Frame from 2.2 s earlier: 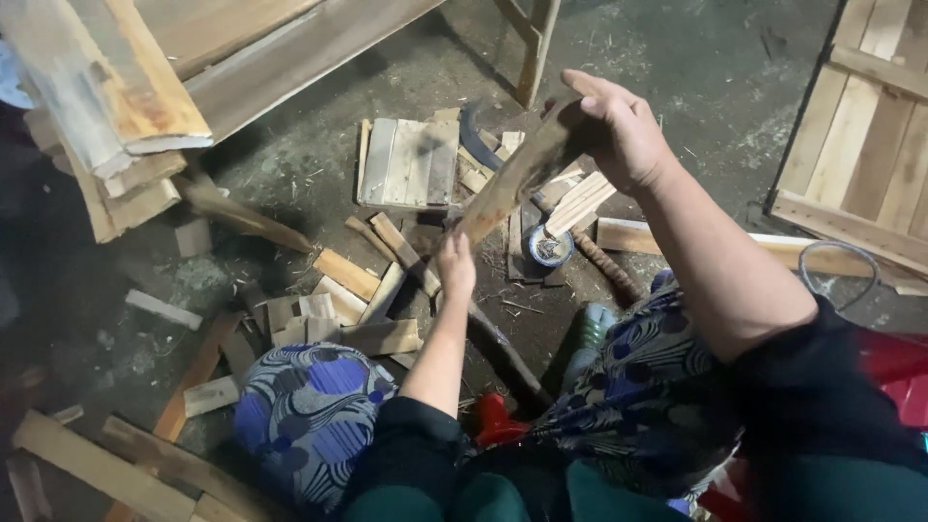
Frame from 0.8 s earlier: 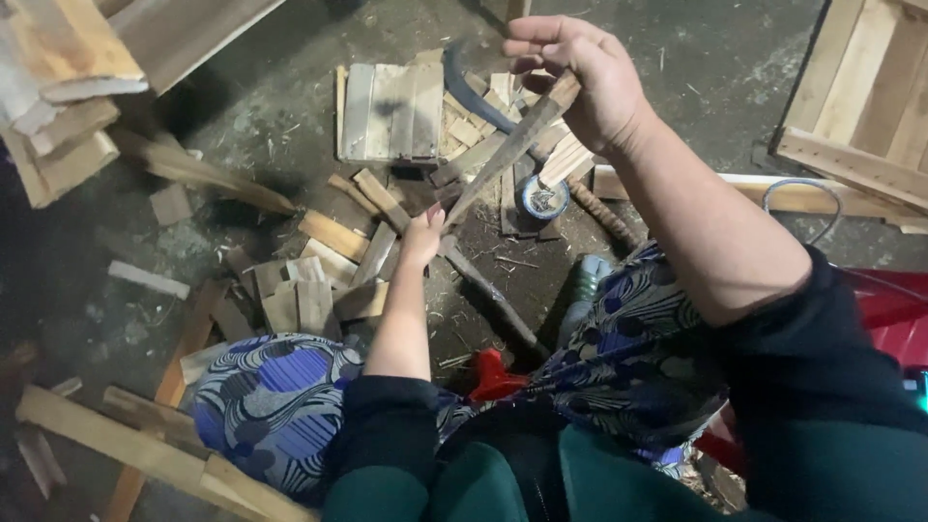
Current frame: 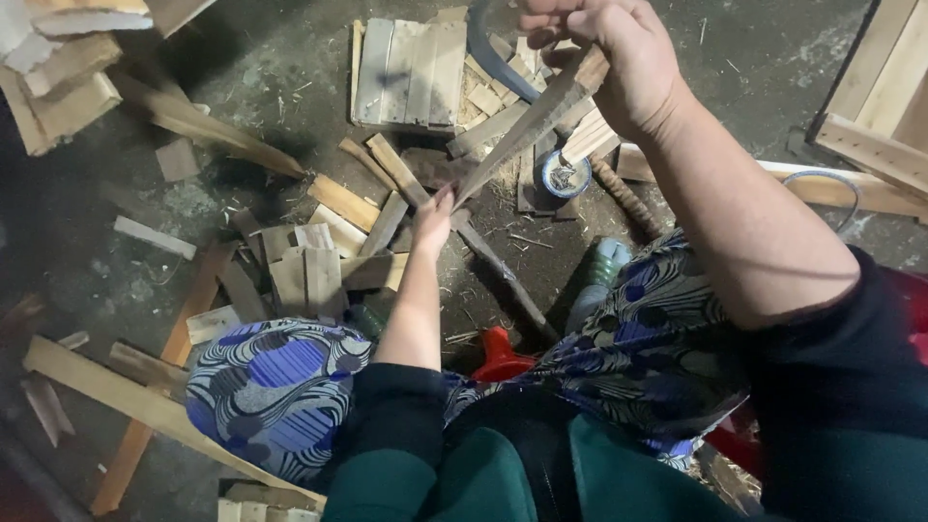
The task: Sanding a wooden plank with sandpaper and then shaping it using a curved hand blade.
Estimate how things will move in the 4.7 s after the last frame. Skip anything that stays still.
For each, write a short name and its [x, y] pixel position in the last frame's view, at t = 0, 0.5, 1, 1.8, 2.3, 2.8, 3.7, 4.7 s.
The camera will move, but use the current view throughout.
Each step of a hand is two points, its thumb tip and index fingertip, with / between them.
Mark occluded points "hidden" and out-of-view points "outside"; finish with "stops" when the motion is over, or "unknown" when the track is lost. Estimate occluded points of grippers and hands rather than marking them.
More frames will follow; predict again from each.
tapered wooden plank with dark stain: [528, 130] [523, 132] [516, 136] [518, 133] [502, 160] [490, 148] [365, 148] [327, 154]
brown piece of sandpaper: [447, 193] [493, 134] [471, 159] [471, 166] [453, 6] hidden hidden hidden
curved hand blade with long wooden handle: [558, 128] [558, 128] [558, 128] [558, 128] [558, 128] [558, 128] [558, 128] [508, 127]
left hand: [450, 195]/[449, 191] [483, 149]/[494, 141] [467, 166]/[471, 166] [467, 172]/[469, 170] [420, 23]/[422, 36] unknown
right hand: [579, 26]/[532, 8] [554, 55]/outside [547, 55]/outside [553, 34]/outside [555, 42]/[510, 26] [534, 11]/[500, 6] [585, 154]/[628, 133] [568, 167]/[589, 159]

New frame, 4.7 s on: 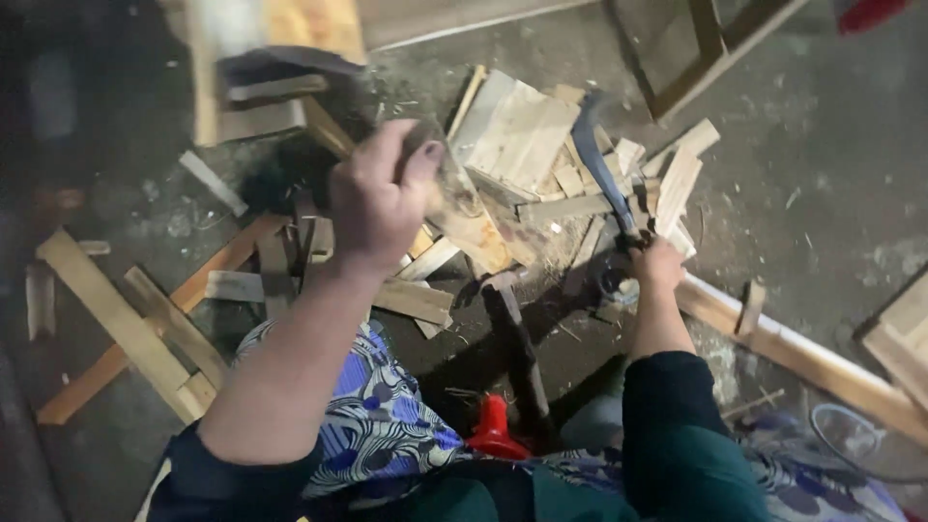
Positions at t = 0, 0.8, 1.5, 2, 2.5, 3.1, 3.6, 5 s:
tapered wooden plank with dark stain: [461, 206] [440, 206] [420, 238] [397, 290] [401, 284] [397, 291] [404, 279] [362, 292]
curved hand blade with long wooden handle: [626, 225] [647, 219] [603, 383] [386, 376] [378, 368] [396, 364] [377, 383] [425, 353]
left hand: [442, 142]/[431, 130] [384, 120]/[406, 132] [352, 168]/[349, 140] [288, 292]/[286, 271] [284, 293]/[288, 276] [273, 295]/[288, 275] [296, 291]/[307, 271] [293, 301]/[240, 263]
right hand: [632, 247]/[653, 247] [647, 220]/[664, 230] [592, 260]/[611, 247] [422, 334]/[448, 310] [419, 332]/[446, 312] [435, 332]/[460, 316] [428, 343]/[459, 333] [476, 307]/[484, 287]

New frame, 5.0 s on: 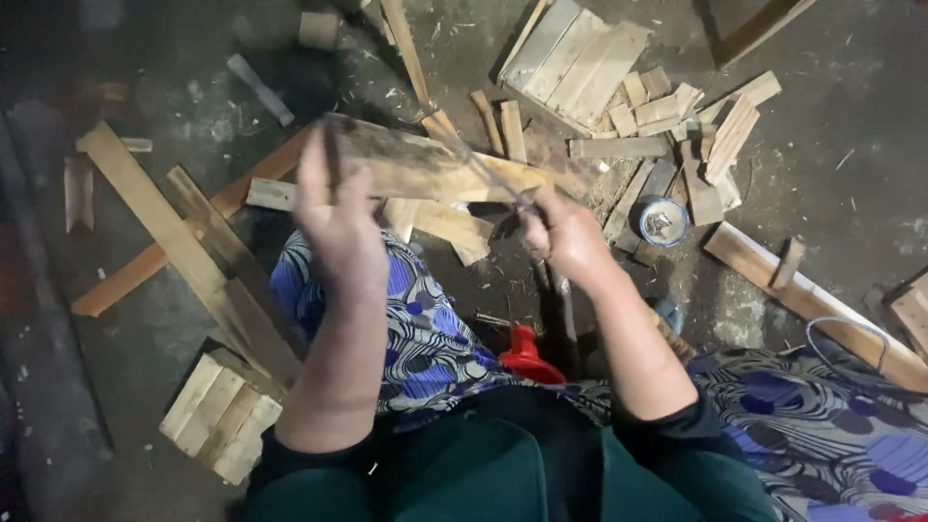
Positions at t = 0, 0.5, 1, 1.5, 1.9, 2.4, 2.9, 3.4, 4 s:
tapered wooden plank with dark stain: [432, 170] [371, 173] [379, 186] [388, 192] [390, 191] [391, 195] [396, 192] [407, 203] [425, 207]
curved hand blade with long wooden handle: [519, 200] [492, 196] [454, 223] [448, 241] [441, 233] [450, 224] [456, 231] [442, 204] [422, 238]
left hand: [366, 167]/[322, 118] [311, 188]/[254, 144] [341, 228]/[256, 158] [361, 234]/[284, 173] [364, 228]/[295, 179] [378, 230]/[328, 201] [372, 224]/[343, 200] [414, 235]/[353, 170] [436, 262]/[381, 189]
right hand: [520, 220]/[528, 203] [503, 217]/[515, 211] [464, 241]/[471, 234] [445, 259]/[451, 247] [448, 249]/[450, 237] [459, 237]/[472, 224] [461, 243]/[474, 232] [474, 236]/[445, 203] [439, 257]/[402, 204]

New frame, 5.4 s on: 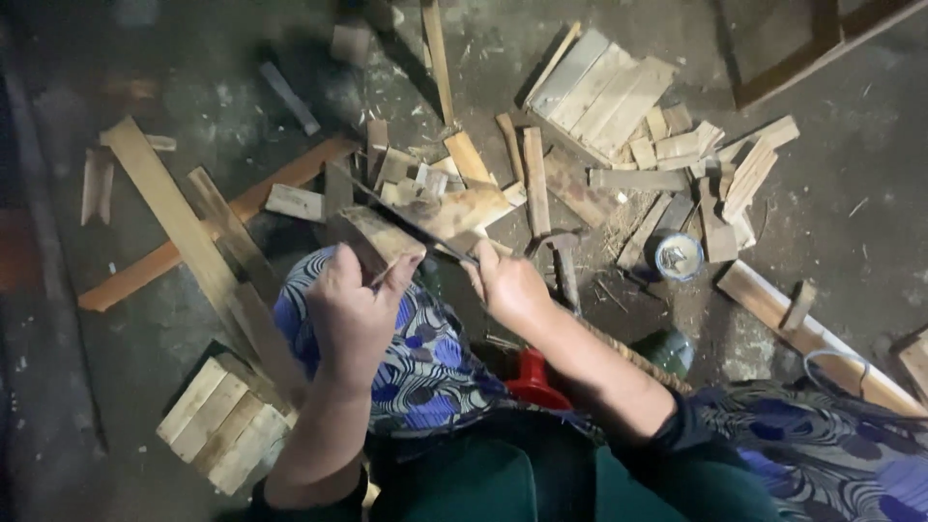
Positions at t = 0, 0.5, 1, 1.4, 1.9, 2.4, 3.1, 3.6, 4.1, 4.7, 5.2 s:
curved hand blade with long wooden handle: [464, 258] [467, 260] [460, 248] [460, 252] [480, 247] [464, 255] [467, 265] [462, 266] [480, 246] [454, 223] [484, 204]
left hand: [425, 257]/[371, 264] [416, 258]/[366, 271] [419, 255]/[370, 262] [420, 245]/[372, 258] [427, 259]/[374, 267] [414, 256]/[371, 265] [413, 262]/[372, 266] [410, 261]/[368, 264] [405, 258]/[360, 264] [425, 264]/[364, 239] [416, 260]/[392, 199]
right hand: [471, 261]/[481, 259] [473, 267]/[485, 262] [476, 264]/[487, 258] [471, 261]/[486, 252] [486, 261]/[500, 255] [478, 271]/[490, 262] [477, 273]/[489, 266] [479, 273]/[485, 262] [491, 256]/[501, 248] [462, 232]/[452, 197] [480, 224]/[473, 190]

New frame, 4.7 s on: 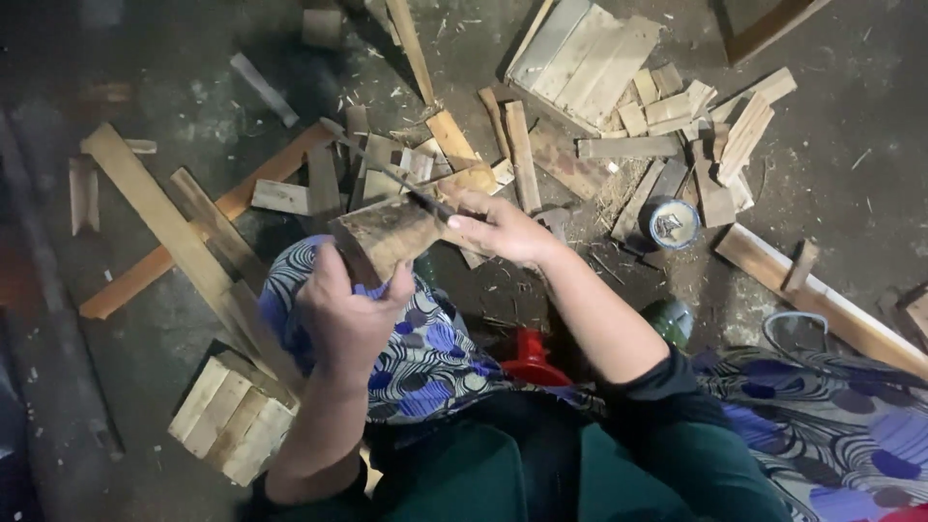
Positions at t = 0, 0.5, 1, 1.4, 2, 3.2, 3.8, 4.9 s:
tapered wooden plank with dark stain: [406, 222] [403, 224] [402, 225] [405, 226] [414, 221] [432, 219] [430, 218] [413, 191]
curved hand blade with long wooden handle: [442, 212] [471, 191] [460, 213] [450, 216] [474, 211] [495, 224] [511, 214] [614, 156]
left hand: [410, 256]/[347, 235] [399, 253]/[368, 194] [409, 253]/[352, 203] [416, 256]/[354, 212] [414, 259]/[372, 198] [406, 258]/[392, 257] [403, 257]/[398, 243] [381, 234]/[323, 152]
right hand: [451, 221]/[439, 186] [470, 211]/[461, 177] [460, 226]/[453, 189] [452, 226]/[441, 195] [468, 224]/[468, 209] [506, 229]/[507, 220] [526, 225]/[521, 222] [617, 166]/[611, 140]

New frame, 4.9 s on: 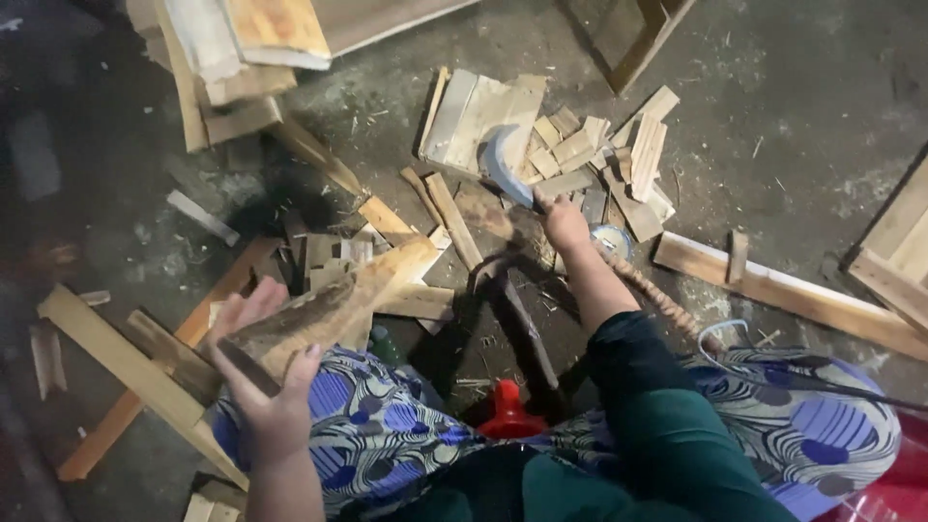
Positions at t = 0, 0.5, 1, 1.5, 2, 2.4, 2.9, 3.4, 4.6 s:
tapered wooden plank with dark stain: [334, 307] [346, 293] [447, 231] [446, 179] [481, 176] [497, 205] [494, 204] [491, 220] [494, 234]
curved hand blade with long wooden handle: [539, 204] [548, 209] [589, 345] stops
left hand: [311, 355]/[237, 299] [344, 323]/[276, 270] [457, 248]/[440, 242] [464, 192]/[450, 180] [477, 168]/[477, 162] [484, 155]/[487, 181] [494, 172]/[491, 191] [496, 189]/[493, 186] [499, 219]/[470, 219]
right hand: [546, 211]/[535, 189] [548, 221]/[546, 189] [418, 270]/[420, 179] [477, 180]/[473, 165] [531, 155]/[528, 121] [516, 119]/[518, 145] [516, 116]/[510, 85] [519, 128]/[505, 114] [524, 136]/[526, 169]

